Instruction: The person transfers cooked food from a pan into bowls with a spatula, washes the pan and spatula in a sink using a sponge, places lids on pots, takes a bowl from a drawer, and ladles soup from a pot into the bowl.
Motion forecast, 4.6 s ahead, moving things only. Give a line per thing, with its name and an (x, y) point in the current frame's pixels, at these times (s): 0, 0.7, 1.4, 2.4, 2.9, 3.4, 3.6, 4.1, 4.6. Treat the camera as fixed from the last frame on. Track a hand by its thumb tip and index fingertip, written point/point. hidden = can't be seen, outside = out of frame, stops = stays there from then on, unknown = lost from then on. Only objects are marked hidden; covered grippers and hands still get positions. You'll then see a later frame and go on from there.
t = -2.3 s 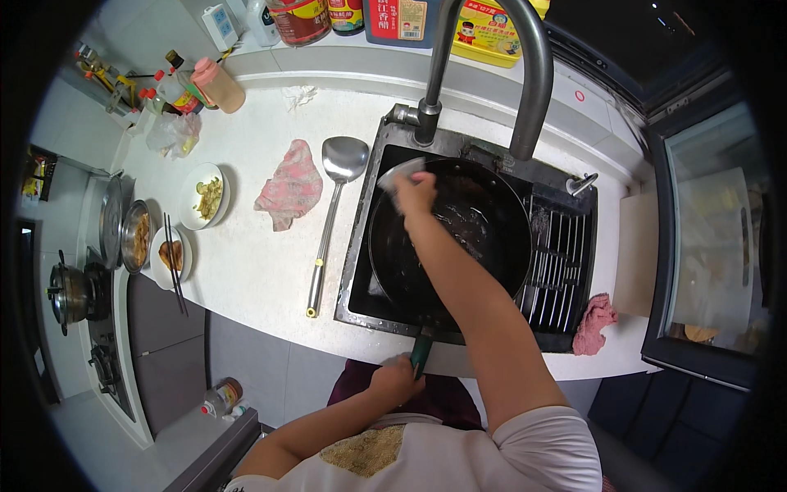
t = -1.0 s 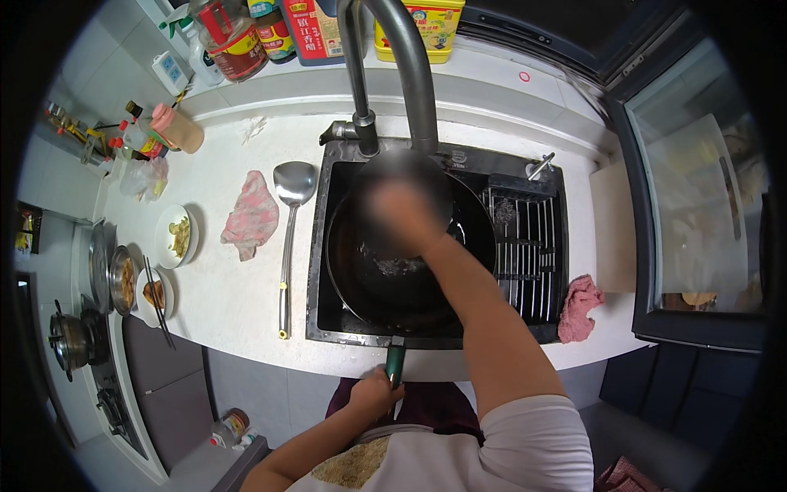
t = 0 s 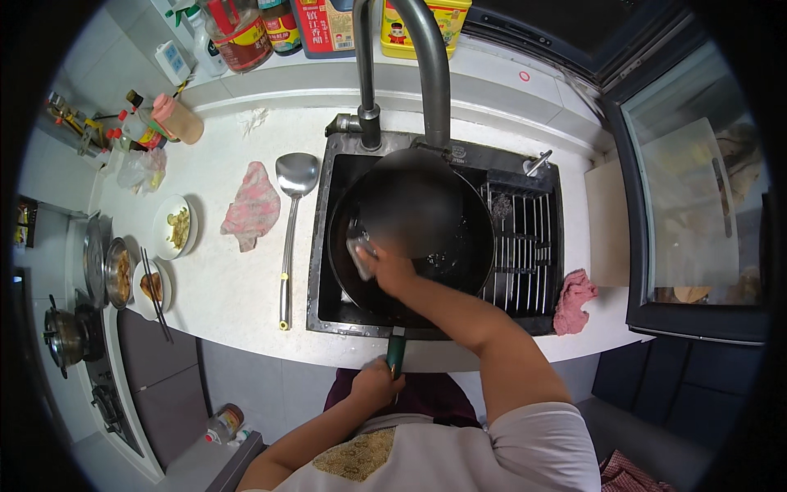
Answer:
black wok with green handle: (411, 244) (413, 242) (401, 229) (388, 214) (399, 229) (411, 237) stops
gray sponge cloth: (360, 255) (450, 288) (394, 296) (408, 288) (413, 285) (407, 257) (417, 230) (413, 221) (404, 234)
left hand: (405, 377)/(385, 366) (404, 380)/(398, 385) (388, 372)/(374, 380) (351, 357)/(330, 355) (385, 375)/(371, 382) (400, 367)/(367, 355) (352, 202)/(348, 168) (334, 161)/(332, 140) (394, 203)/(379, 176)
right hand: (369, 261)/(369, 246) (448, 303)/(444, 293) (414, 299)/(392, 281) (425, 291)/(405, 272) (436, 291)/(419, 268) (428, 238)/(416, 235) (446, 203)/(419, 203) (430, 197)/(418, 199) (414, 210)/(405, 212)

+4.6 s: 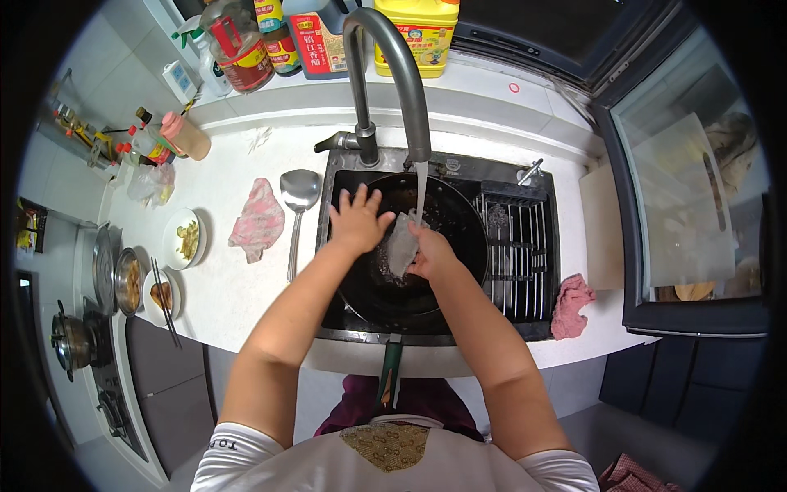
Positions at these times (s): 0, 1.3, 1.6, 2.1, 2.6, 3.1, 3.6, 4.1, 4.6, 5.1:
black wok with green handle: (409, 246) (408, 252) (410, 251) (410, 252) (426, 251) (426, 251) (416, 251) stops
gray sponge cloth: (401, 245) (432, 202) (458, 280) (379, 219) (347, 266) (365, 235) (356, 252) (460, 289) (347, 244) (463, 205)
left hand: (390, 216)/(376, 191) (397, 359)/(391, 348) (402, 370)/(383, 352) (400, 394)/(385, 382) (408, 394)/(398, 392) (410, 396)/(399, 393) (409, 394)/(398, 390) (417, 391)/(410, 393) stops
right hand: (410, 222)/(401, 224) (430, 236)/(427, 210) (451, 312)/(456, 295) (361, 244)/(369, 215) (351, 278)/(358, 261) (355, 252)/(363, 228) (346, 275)/(352, 253) (472, 309)/(466, 302) (329, 279)/(341, 245) (468, 234)/(464, 212)

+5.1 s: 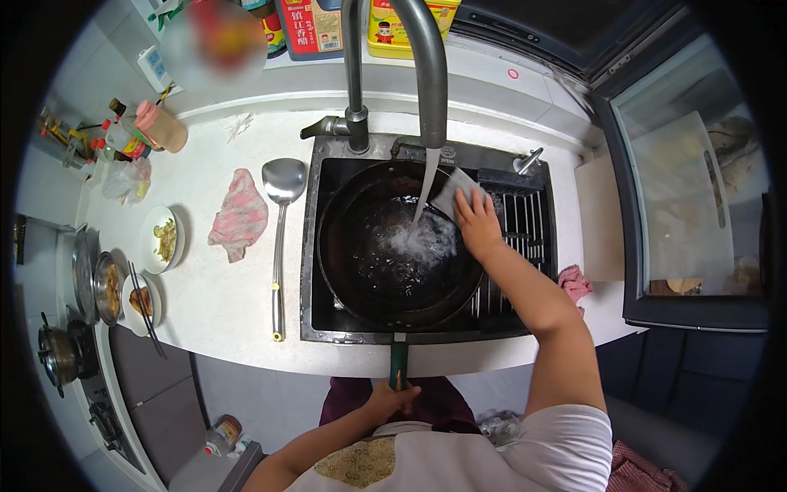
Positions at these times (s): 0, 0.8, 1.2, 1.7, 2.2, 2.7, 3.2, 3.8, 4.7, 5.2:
black wok with green handle: (402, 245) (401, 245) (401, 243) (392, 239) (387, 231) (376, 225) (376, 238) (390, 245) (416, 244) (401, 274)
gray sponge cloth: (457, 194) (361, 219) (448, 249) (363, 315) (386, 282) (423, 272) (509, 263) stops
left hand: (417, 389)/(412, 393) (410, 384)/(412, 393) (409, 380)/(400, 393) (399, 381)/(388, 388) (393, 379)/(380, 387) (370, 372)/(356, 389) (383, 386)/(369, 399) (405, 389)/(390, 394) (416, 393)/(406, 393) (381, 402)/(388, 394)
right hand: (461, 224)/(457, 201) (368, 244)/(359, 226) (450, 259)/(449, 253) (372, 322)/(367, 307) (390, 287)/(391, 276) (434, 277)/(429, 268) (413, 222)/(404, 225) (375, 205)/(376, 209) (416, 292)/(421, 287) (401, 308)/(415, 310)

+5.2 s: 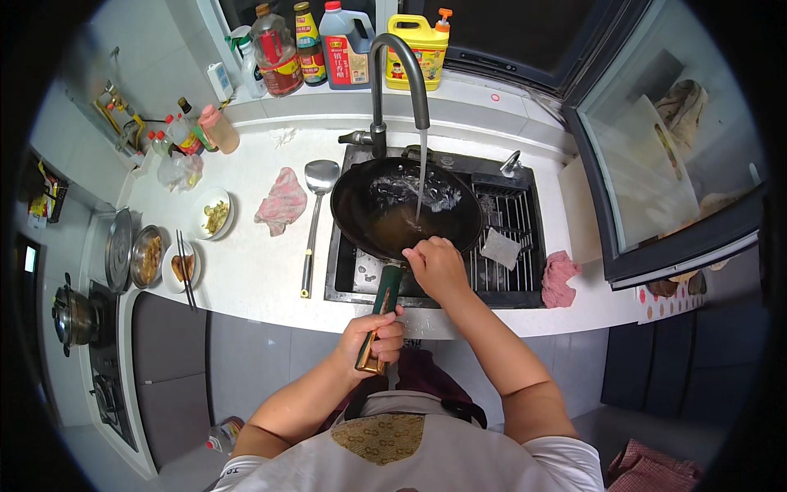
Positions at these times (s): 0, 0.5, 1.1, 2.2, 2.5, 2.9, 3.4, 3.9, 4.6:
black wok with green handle: (406, 209) (399, 215) (396, 222) (416, 215) (425, 223) (425, 227) (413, 212) (409, 213) (431, 228)
left hand: (389, 317)/(395, 310) (390, 343)/(388, 335) (394, 351)/(384, 349) (362, 340)/(343, 330) (371, 347)/(359, 336) (375, 340)/(359, 336) (378, 327)/(353, 323) (376, 343)/(374, 337) (365, 345)/(354, 337)
right hand: (408, 252)/(418, 258) (417, 254)/(414, 255) (367, 223)/(357, 231) (454, 207)/(447, 197) (475, 223)/(468, 212) (488, 241)/(477, 235) (475, 245)/(466, 247) (469, 246)/(457, 253) (499, 241)/(483, 246)

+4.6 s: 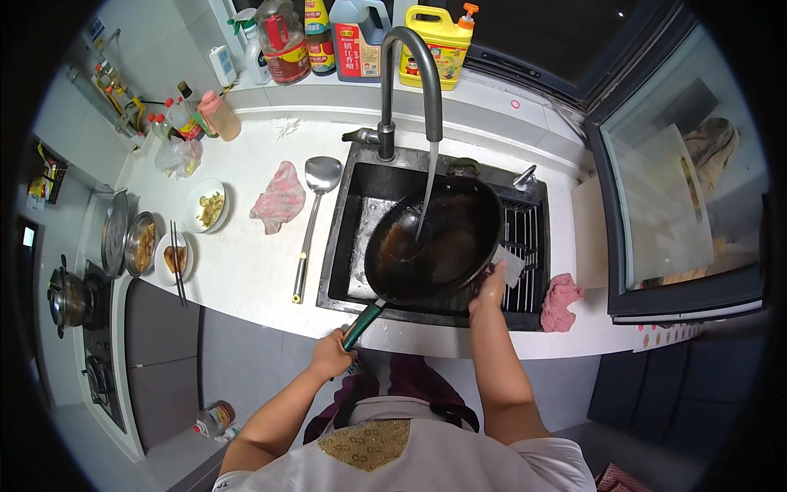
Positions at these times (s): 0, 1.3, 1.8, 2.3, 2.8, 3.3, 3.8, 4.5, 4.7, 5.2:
black wok with green handle: (434, 239) (417, 244) (415, 239) (405, 234) (412, 234) (419, 228) (441, 218) (438, 217) (438, 216) (428, 211)
left hand: (355, 354)/(344, 344) (381, 370)/(369, 367) (388, 364)/(371, 362) (366, 358)/(373, 364) (378, 371)/(376, 365) (393, 379)/(389, 367) (386, 356)/(378, 340) (399, 356)/(390, 343) (394, 353)/(388, 341) (388, 351)/(384, 343)
right hand: (503, 259)/(486, 261) (428, 288)/(435, 261) (336, 157)/(333, 141) (402, 196)/(403, 180) (459, 264)/(463, 256) (421, 294)/(409, 304) (377, 300)/(378, 310) (383, 300)/(387, 311) (389, 297)/(392, 309) (508, 245)/(496, 243)

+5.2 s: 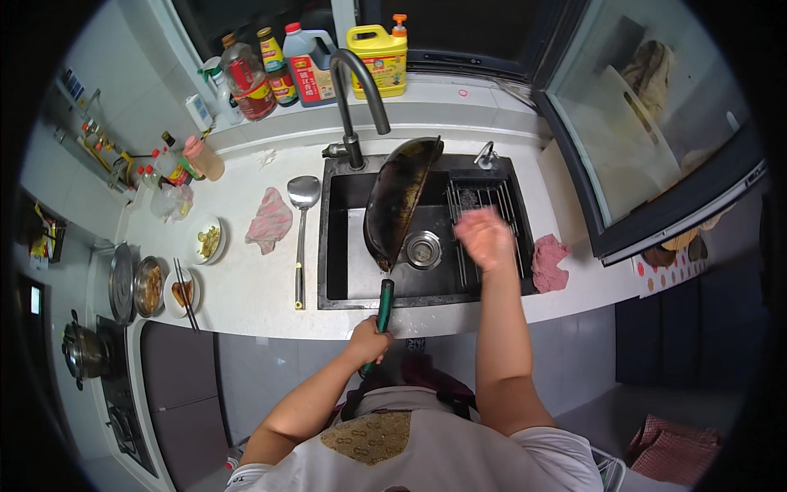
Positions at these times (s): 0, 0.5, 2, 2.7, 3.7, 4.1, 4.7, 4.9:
black wok with green handle: (398, 203) (404, 204) (386, 222) (390, 277) outside (94, 459) (89, 447) (91, 447)
left hand: (390, 337)/(385, 332) (384, 337)/(378, 332) (399, 336)/(396, 333) (408, 372)/(404, 371) outside (138, 469)/(140, 468) (129, 458)/(130, 456) (131, 458)/(134, 458)
right hand: (475, 214)/(465, 215) (422, 252)/(427, 244) (366, 294)/(374, 303) (372, 330)/(374, 340) outside (136, 474)/(138, 470) (128, 463)/(131, 459) (126, 463)/(132, 461)

